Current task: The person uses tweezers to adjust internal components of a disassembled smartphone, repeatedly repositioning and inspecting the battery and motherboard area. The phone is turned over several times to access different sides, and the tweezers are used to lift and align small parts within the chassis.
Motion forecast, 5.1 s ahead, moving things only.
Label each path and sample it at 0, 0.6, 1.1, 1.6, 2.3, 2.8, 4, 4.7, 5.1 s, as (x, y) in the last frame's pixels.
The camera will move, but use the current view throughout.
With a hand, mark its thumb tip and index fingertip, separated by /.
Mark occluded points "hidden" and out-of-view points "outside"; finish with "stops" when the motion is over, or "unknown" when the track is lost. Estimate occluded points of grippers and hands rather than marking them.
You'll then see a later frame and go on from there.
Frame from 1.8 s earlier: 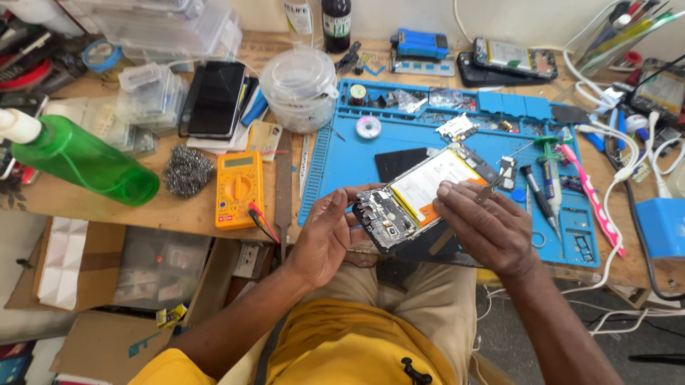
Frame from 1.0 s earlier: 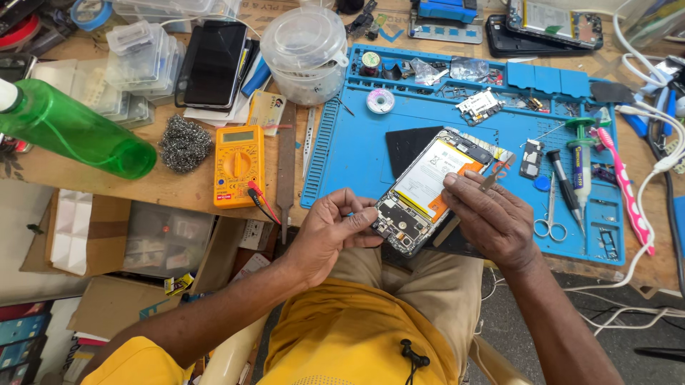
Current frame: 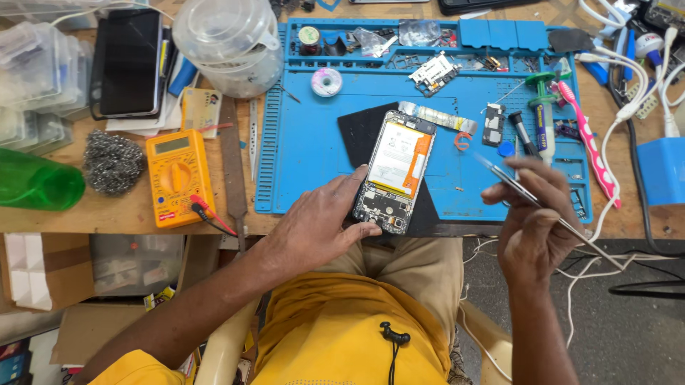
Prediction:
disassembled smartphone: (395, 171) (401, 168) (401, 167) (399, 167) (401, 164) (401, 162) stops
long metal tweezers: (548, 212) (503, 217) (502, 216) (507, 212) (481, 169) (486, 172) (469, 131) stops
left hand: (382, 229)/(368, 159) (383, 231)/(383, 192) (386, 236)/(387, 194) (392, 235)/(386, 191) (393, 233)/(387, 188) stops
right hand: (547, 214)/(516, 179) (470, 211)/(481, 203) (466, 215)/(487, 200) (469, 209)/(495, 194) (470, 174)/(487, 155) (470, 181)/(487, 158) (442, 166)/(448, 134) stops

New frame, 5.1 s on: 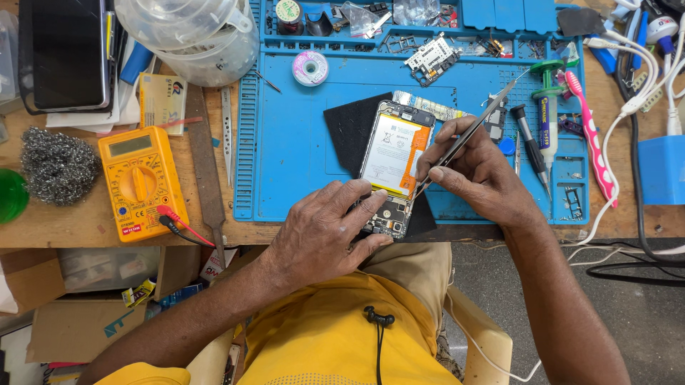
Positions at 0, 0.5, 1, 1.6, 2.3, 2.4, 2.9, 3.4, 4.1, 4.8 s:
long metal tweezers: (466, 138) (464, 139) (467, 142) (467, 142) (466, 141) (466, 141) (466, 140) (465, 141) (465, 141) (493, 204)
right hand: (436, 174)/(441, 138) (435, 174)/(439, 138) (433, 180)/(444, 145) (434, 180)/(444, 146) (432, 180)/(442, 147) (432, 180)/(442, 147) (431, 178)/(442, 147) (431, 180)/(443, 149) (430, 179)/(442, 150) (464, 216)/(458, 208)

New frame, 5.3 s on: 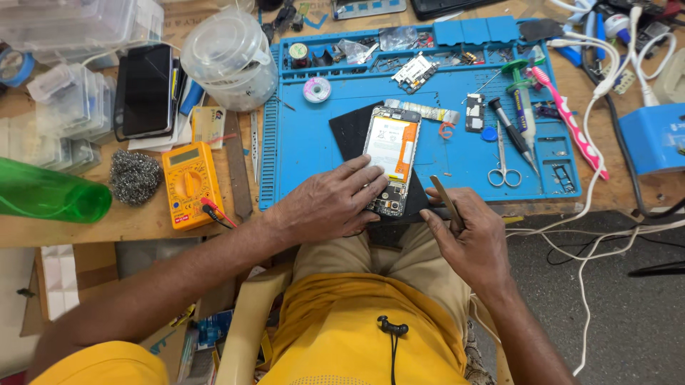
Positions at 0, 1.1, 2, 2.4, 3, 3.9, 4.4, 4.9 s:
disassembled smartphone: (390, 159) (390, 72) (396, 51) (394, 68) (389, 82) (396, 69) (400, 70) (400, 73)
long metal tweezers: (447, 203) (485, 134) hidden hidden (488, 138) stops
left hand: (374, 221)/(386, 177) (388, 46)/(394, 37) outside (381, 32)/(394, 20) (377, 43)/(389, 34) (387, 25)/(398, 18) (392, 32)/(407, 24) (394, 36)/(406, 29)
right hand: (424, 214)/(431, 187) (483, 159)/(483, 138) (406, 88)/(399, 67) (407, 109)/(400, 84) (461, 165)/(471, 143) (391, 241)/(385, 237) unknown

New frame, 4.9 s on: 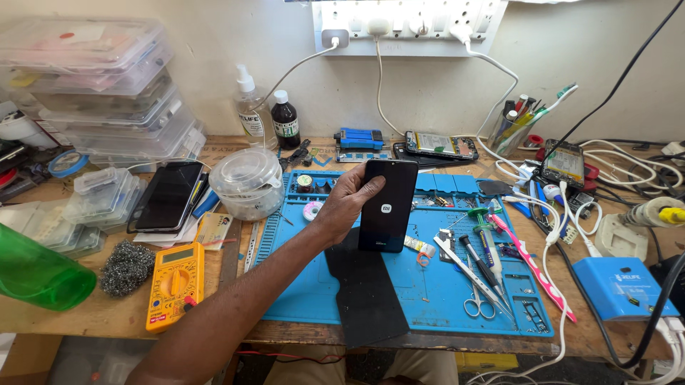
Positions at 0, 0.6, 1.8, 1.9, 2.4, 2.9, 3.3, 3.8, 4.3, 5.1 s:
disassembled smartphone: (387, 206) (369, 203) (322, 188) (331, 187) (367, 174) (318, 144) (359, 172) (391, 204) (382, 207) (379, 219)
black notched pad: (366, 286) (366, 286) (366, 286) (345, 280) stops
left hand: (383, 179)/(393, 175) (360, 169)/(370, 165) (302, 150)/(313, 139) (315, 154)/(327, 141) (353, 136)/(365, 124) (299, 100)/(315, 93) (344, 135)/(358, 124) (386, 167)/(396, 164) (377, 176)/(388, 172) (355, 189)/(368, 181)
right hand: outside/(373, 382) outside/(381, 383) (385, 309)/(385, 280) (345, 334)/(360, 281) (353, 333)/(342, 299) (199, 367)/(186, 352) outside outside outside/(375, 375) (397, 267)/(398, 249)

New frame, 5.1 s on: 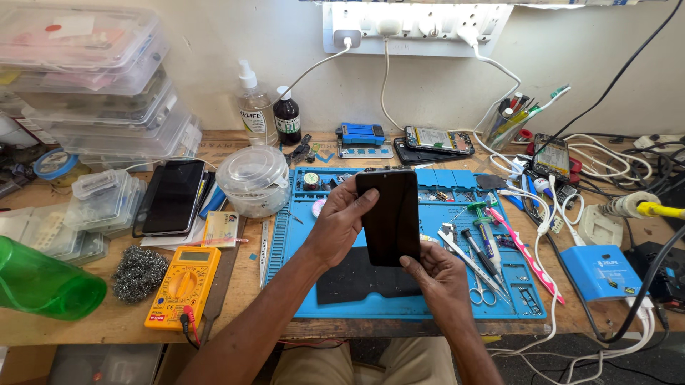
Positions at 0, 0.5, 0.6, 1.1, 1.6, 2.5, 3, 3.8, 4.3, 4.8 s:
disassembled smartphone: (390, 218) (390, 221) (390, 232) (389, 248) (387, 249) (387, 252) (388, 254) (391, 250) (391, 247) (411, 210)
left hand: (372, 192)/(383, 184) (362, 224)/(363, 205) (357, 236)/(357, 218) (329, 272)/(338, 238) (350, 281)/(340, 252) (352, 284)/(336, 242) (352, 290)/(336, 245) (356, 289)/(339, 238) (351, 275)/(341, 226) (359, 204)/(383, 170)
right hand: (404, 261)/(403, 244) (421, 256)/(427, 241) (429, 256)/(431, 242) (441, 246)/(433, 239) (438, 246)/(430, 244) (439, 250)/(431, 246) (439, 250)/(432, 247) (443, 251)/(434, 245) (440, 254)/(432, 247) (429, 244)/(436, 235)

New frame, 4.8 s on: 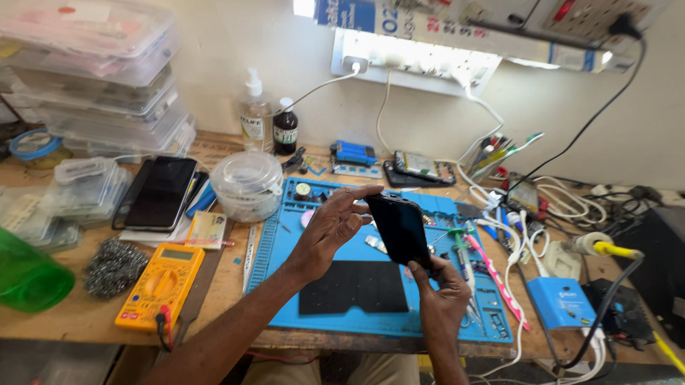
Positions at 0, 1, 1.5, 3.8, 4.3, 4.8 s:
disassembled smartphone: (400, 230) (396, 232) (379, 234) (369, 234) stops
left hand: (358, 218)/(380, 189) (391, 207)/(400, 202) (378, 210)/(385, 206) (353, 201)/(363, 205) (356, 204)/(365, 204) (367, 212)/(370, 205)
right hand: (411, 265)/(419, 257) (399, 269)/(401, 258) (427, 270)/(426, 260) unknown

